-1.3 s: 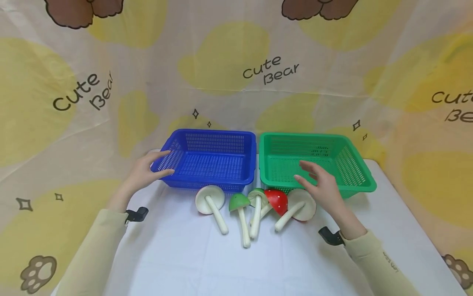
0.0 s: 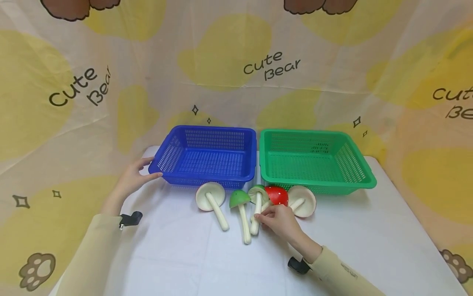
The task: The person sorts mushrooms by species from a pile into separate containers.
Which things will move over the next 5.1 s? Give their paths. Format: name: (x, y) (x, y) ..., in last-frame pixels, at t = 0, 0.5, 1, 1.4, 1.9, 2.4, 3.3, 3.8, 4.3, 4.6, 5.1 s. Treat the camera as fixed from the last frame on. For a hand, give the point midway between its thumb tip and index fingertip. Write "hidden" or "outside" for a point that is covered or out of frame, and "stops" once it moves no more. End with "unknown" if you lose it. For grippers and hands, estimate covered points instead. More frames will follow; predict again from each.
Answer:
small green-capped mushroom: (259, 205) (258, 205) (258, 206) (254, 206) (249, 182) (241, 159) (233, 149) (200, 162) stops
right hand: (256, 219) (255, 222) (256, 222) (255, 222) (249, 197) (238, 172) (230, 154) (233, 155) (238, 175) (243, 197) (244, 212)

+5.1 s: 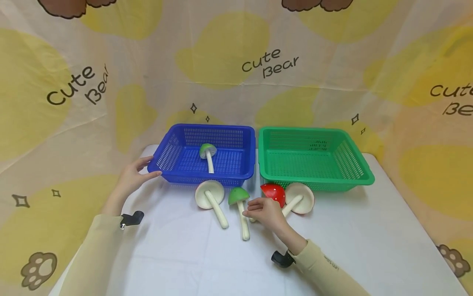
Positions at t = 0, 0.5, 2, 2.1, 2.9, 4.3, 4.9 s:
green-capped mushroom: (241, 208) (241, 207) (237, 202) (235, 196) (226, 163) (225, 142) (207, 154)
right hand: (243, 210) (238, 209) (232, 203) (231, 199) (222, 165) (222, 143) (230, 141)

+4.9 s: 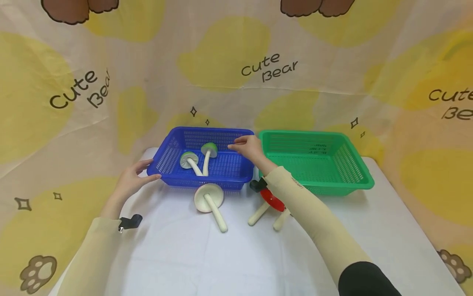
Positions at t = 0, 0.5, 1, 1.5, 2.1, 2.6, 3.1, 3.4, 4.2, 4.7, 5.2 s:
right hand: (229, 144) (251, 153) (289, 165) (331, 172) (360, 180) stops

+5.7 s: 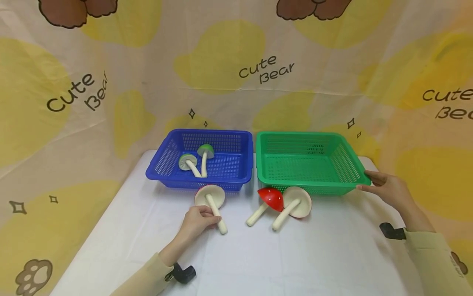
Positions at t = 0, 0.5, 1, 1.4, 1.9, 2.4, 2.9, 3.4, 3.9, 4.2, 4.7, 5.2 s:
wide red-capped mushroom: (213, 205) (221, 206) (235, 189) (248, 169) (262, 152) (275, 143) (276, 157) stops
left hand: (215, 218) (220, 220) (233, 204) (246, 182) (262, 164) (273, 153) (275, 154) (270, 154) (266, 171) (261, 188) (253, 204) (259, 209)

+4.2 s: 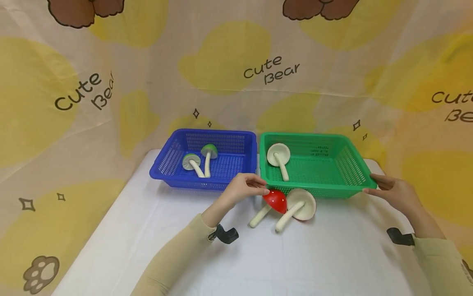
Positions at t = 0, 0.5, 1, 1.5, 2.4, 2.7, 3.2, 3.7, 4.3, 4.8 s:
red domed mushroom with white spots: (271, 205) (271, 205) (271, 205) (271, 206) (275, 204) (282, 191) (288, 165) (291, 152) (313, 161) (313, 161)
left hand: (265, 189) (257, 205) (263, 210) (263, 213) (267, 211) (274, 199) (281, 173) (286, 160) (291, 158) (289, 167)

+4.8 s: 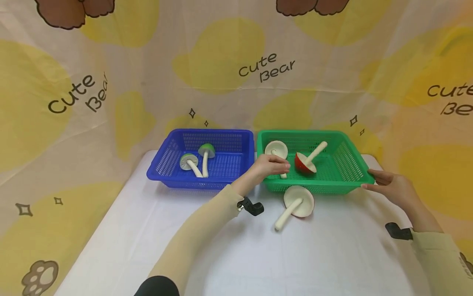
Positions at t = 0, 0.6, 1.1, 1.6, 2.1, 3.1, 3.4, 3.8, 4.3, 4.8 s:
wide red-capped mushroom: (295, 205) (295, 205) (295, 205) (295, 205) (294, 207) (301, 212) (304, 207) (305, 194) (300, 173) (297, 156)
left hand: (287, 165) (286, 194) (282, 207) (285, 212) (289, 216) (295, 220) (297, 216) (297, 202) (294, 182) (293, 164)

